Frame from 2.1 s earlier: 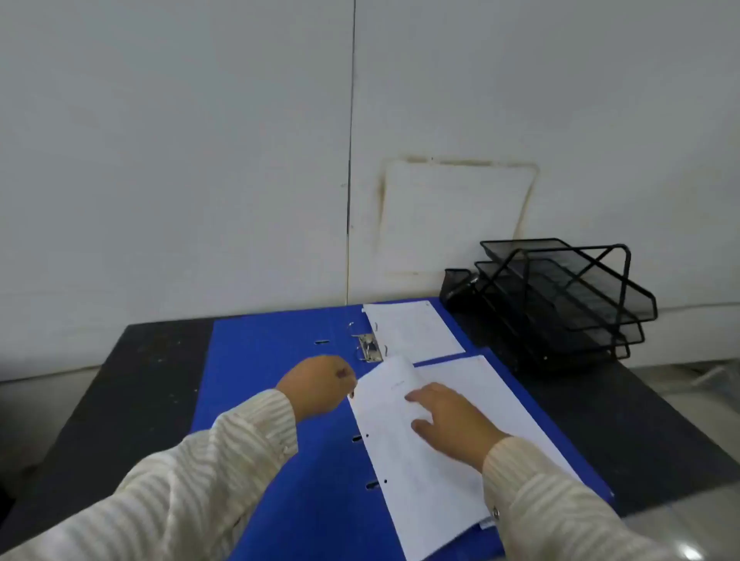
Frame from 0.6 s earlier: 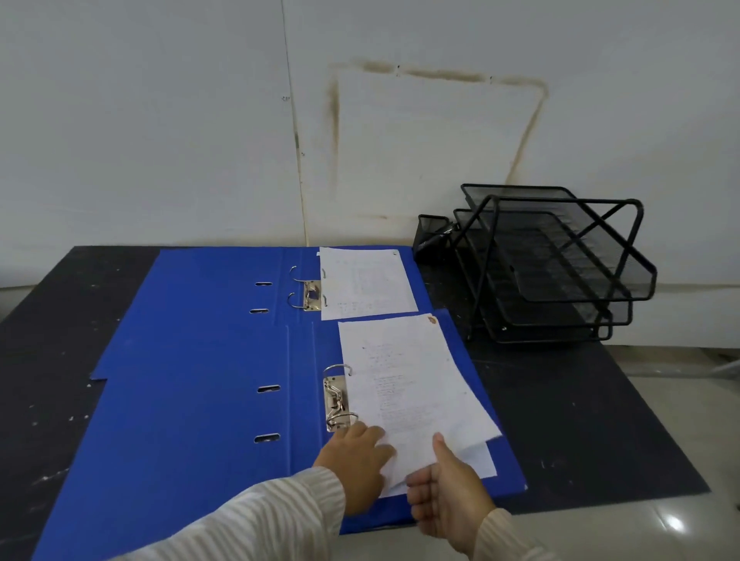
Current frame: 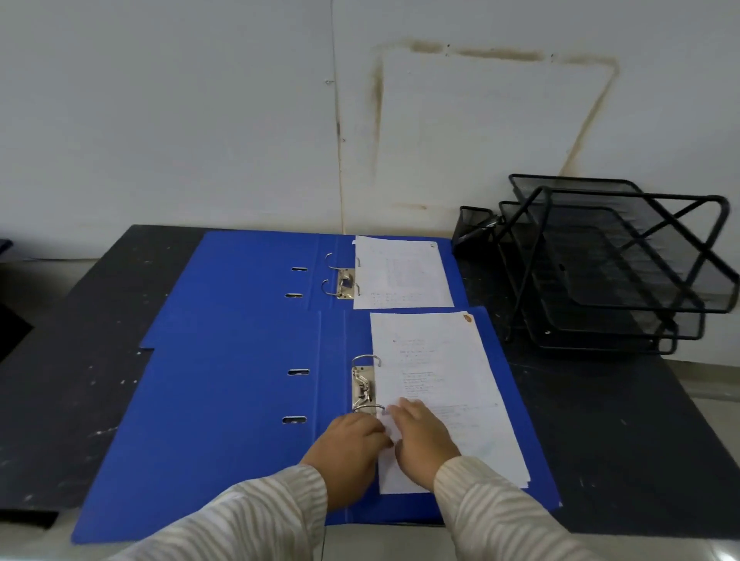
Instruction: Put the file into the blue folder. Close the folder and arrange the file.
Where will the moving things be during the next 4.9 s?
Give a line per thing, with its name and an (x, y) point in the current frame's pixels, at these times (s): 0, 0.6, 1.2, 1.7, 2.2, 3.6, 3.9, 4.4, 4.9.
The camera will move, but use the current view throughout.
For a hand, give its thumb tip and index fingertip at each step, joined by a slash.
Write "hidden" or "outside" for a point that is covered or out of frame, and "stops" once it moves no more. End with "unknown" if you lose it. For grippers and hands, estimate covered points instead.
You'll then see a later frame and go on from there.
blue lever-arch folder: (330, 405) (330, 405) (356, 394) (331, 395) (345, 412) (418, 384) (413, 390) (420, 394) (426, 395)
left hand: (372, 449)/(393, 432) (209, 442)/(196, 417) (109, 467)/(104, 452) (71, 375)/(101, 391) (209, 352)/(225, 329) (391, 405)/(352, 375) (390, 414)/(344, 378) (391, 417)/(347, 377) (368, 390)/(346, 365)
right hand: (398, 432)/(387, 403) (336, 438)/(330, 396) (294, 455)/(303, 420) (253, 424)/(273, 404) (186, 335)/(195, 341) (541, 403)/(534, 389) (520, 424)/(536, 396) (453, 438)/(463, 403) (392, 411)/(395, 378)

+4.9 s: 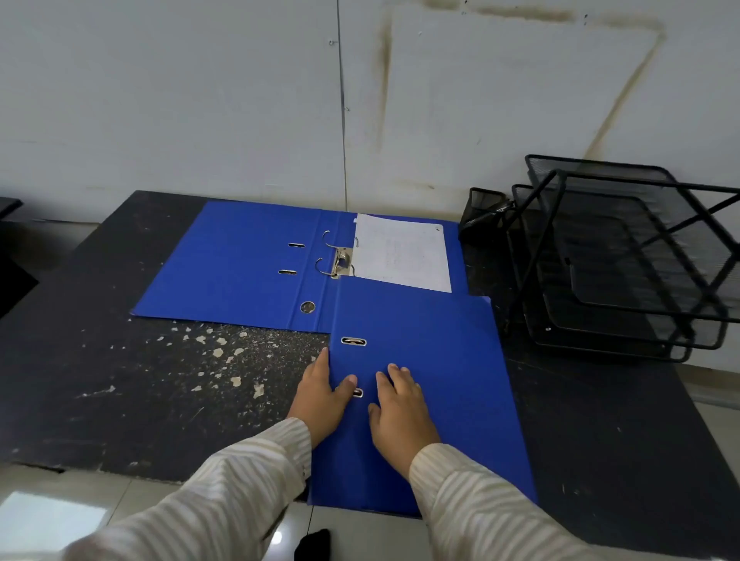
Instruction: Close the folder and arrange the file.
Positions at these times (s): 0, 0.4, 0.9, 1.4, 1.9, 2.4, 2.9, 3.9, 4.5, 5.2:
left hand: (351, 374)/(332, 348) (342, 325)/(334, 333) (350, 320)/(338, 330) (353, 325)/(340, 331) (347, 327)/(334, 336) (348, 324)/(340, 333) (344, 347)/(349, 334) (343, 353)/(341, 348) (345, 359)/(324, 348) (347, 371)/(336, 357)
right hand: (372, 398)/(380, 364) (361, 357)/(367, 336) (363, 350)/(365, 334) (363, 351)/(366, 335) (362, 352)/(368, 337) (367, 367)/(372, 342) (365, 402)/(369, 374) (361, 408)/(368, 373) (361, 407)/(369, 372) (366, 389)/(369, 375)

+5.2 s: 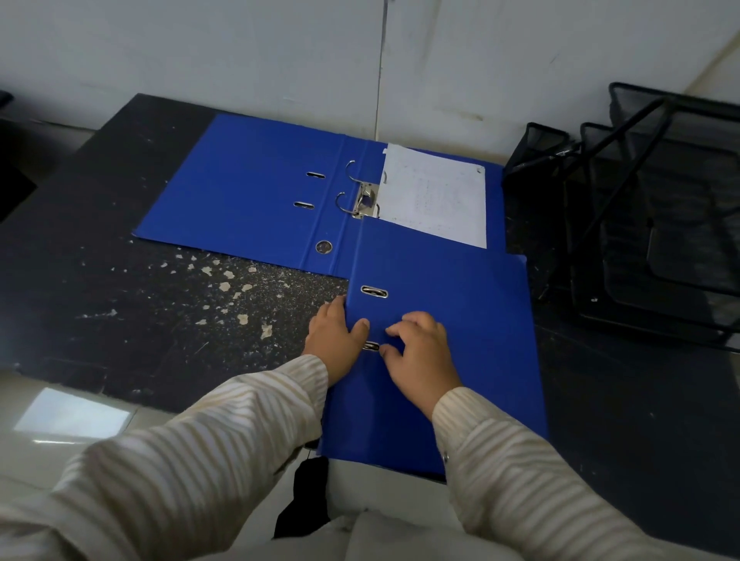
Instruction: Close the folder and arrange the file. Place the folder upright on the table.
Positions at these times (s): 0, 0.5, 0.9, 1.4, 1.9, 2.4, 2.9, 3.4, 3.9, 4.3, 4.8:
blue lever-arch folder: (437, 341) (433, 341) (433, 342) (434, 344) (439, 346) (441, 344) (449, 338) (468, 336) (465, 332) (481, 347) (459, 336)
left hand: (363, 322)/(352, 305) (372, 273)/(352, 267) (368, 276)/(349, 265) (366, 278)/(353, 280) (365, 293)/(350, 316) (374, 297)/(381, 306) (384, 310)/(386, 296) (384, 365)/(375, 291) (380, 421)/(364, 338) (392, 453)/(408, 377) (405, 475)/(424, 402)
right hand: (383, 343)/(386, 329) (372, 308)/(391, 277) (372, 310)/(392, 277) (382, 321)/(420, 295) (377, 346)/(414, 325) (385, 335)/(421, 320) (382, 333)/(422, 306) (381, 382)/(434, 322) (346, 429)/(441, 353) (368, 461)/(462, 375) (400, 430)/(443, 371)

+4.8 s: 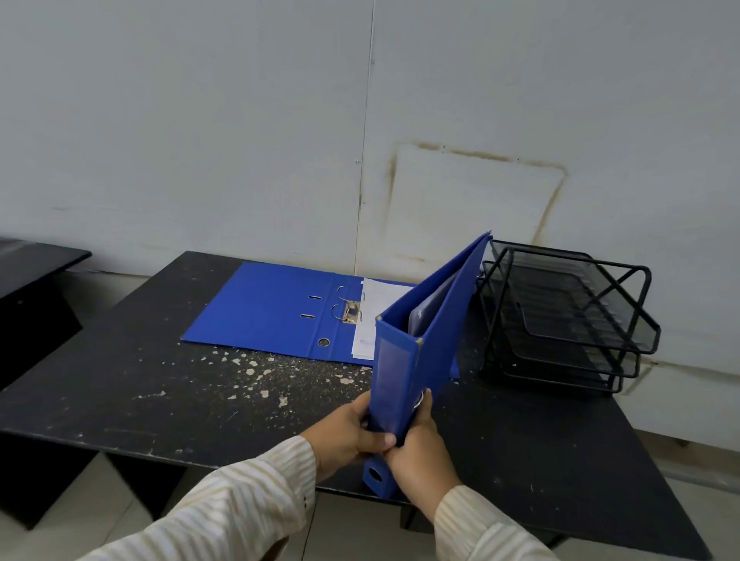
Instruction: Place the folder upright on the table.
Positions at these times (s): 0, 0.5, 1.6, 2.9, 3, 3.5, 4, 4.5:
blue lever-arch folder: (416, 353) (368, 315) (165, 272) (194, 252) (198, 251) (209, 247) stops
left hand: (396, 443)/(402, 395) (348, 405)/(351, 361) (113, 318)/(119, 286) (137, 285)/(133, 245) (139, 284)/(139, 244) (148, 277)/(153, 246) (153, 268)/(158, 243) (145, 266)/(150, 244)
right hand: (390, 416)/(412, 383) (329, 386)/(355, 341) (91, 315)/(122, 275) (130, 280)/(146, 269) (133, 279)/(148, 270) (145, 270)/(161, 263) stops

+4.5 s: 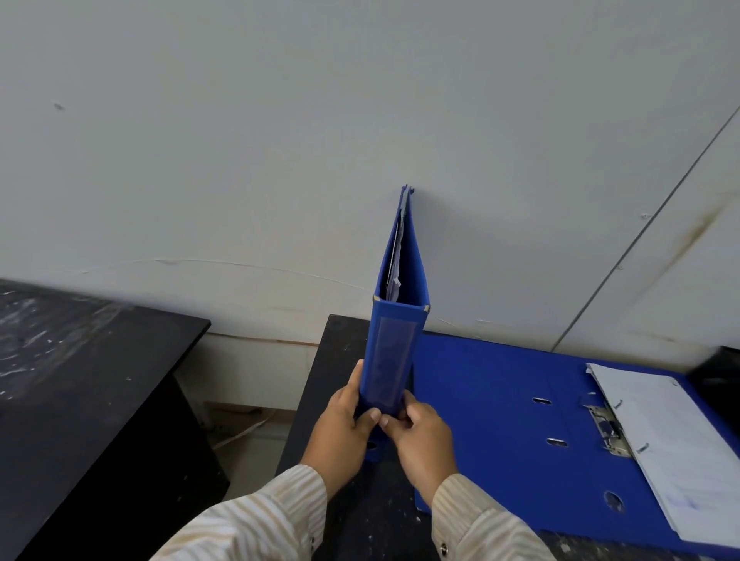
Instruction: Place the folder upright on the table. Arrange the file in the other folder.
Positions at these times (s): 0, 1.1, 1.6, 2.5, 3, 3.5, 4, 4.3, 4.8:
blue lever-arch folder: (395, 330) (392, 324) (389, 327) (340, 317) stops
white punched document: (671, 451) (671, 451) (671, 451) (671, 451) (671, 451) (644, 438) (674, 442) (680, 438) (726, 444)
left hand: (375, 408)/(367, 362) (376, 407)/(367, 362) (368, 432)/(355, 423) (529, 504)/(525, 502) (592, 478)/(579, 471) (597, 438)/(599, 438) (626, 437)/(637, 454) (623, 433)/(613, 446) (621, 435)/(613, 445)
right hand: (380, 411)/(388, 386) (375, 404)/(384, 379) (393, 427)/(407, 399) (569, 502)/(564, 487) (660, 495)/(657, 474) (642, 467)/(641, 448) (661, 456)/(639, 482) (654, 453)/(636, 473) (655, 465)/(659, 446)

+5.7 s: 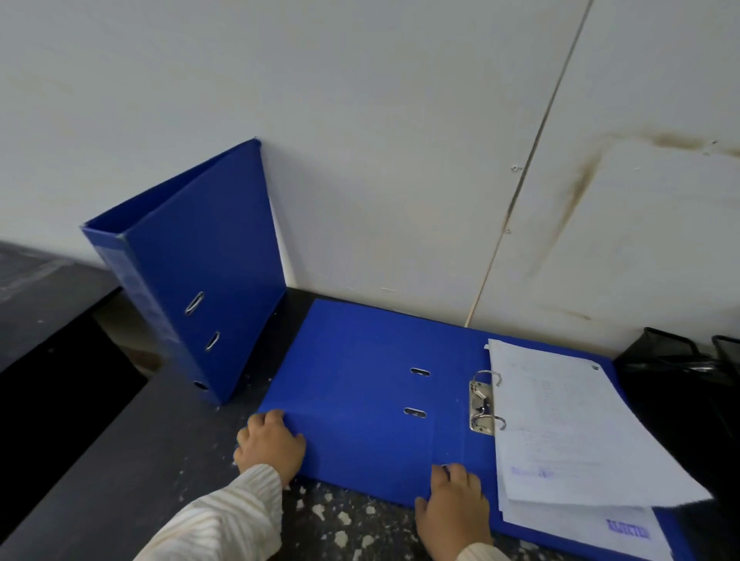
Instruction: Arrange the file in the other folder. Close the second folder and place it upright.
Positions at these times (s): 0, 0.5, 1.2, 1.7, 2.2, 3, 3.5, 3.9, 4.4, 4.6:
blue lever-arch folder: (445, 407) (445, 409) (436, 402) (462, 401) (539, 404) (529, 423) (515, 431) (525, 436) stops
white punched document: (576, 428) (576, 428) (576, 428) (549, 413) (600, 469) hidden hidden hidden hidden hidden
left hand: (299, 429)/(279, 408) (271, 419)/(251, 414) (287, 365)/(296, 351) (420, 430)/(396, 352) (541, 493)/(554, 409) (485, 502)/(524, 460) (496, 535)/(513, 475) (478, 453)/(458, 410) (456, 369)/(454, 374) (459, 357)/(453, 363)
right hand: (411, 486)/(429, 458) (413, 473)/(431, 457) (440, 471)/(450, 463) (510, 461)/(547, 439) (590, 503)/(604, 502) (668, 489)/(649, 478) (645, 499)/(662, 487) (556, 474)/(567, 452) (494, 399)/(496, 386) (489, 387)/(491, 376)

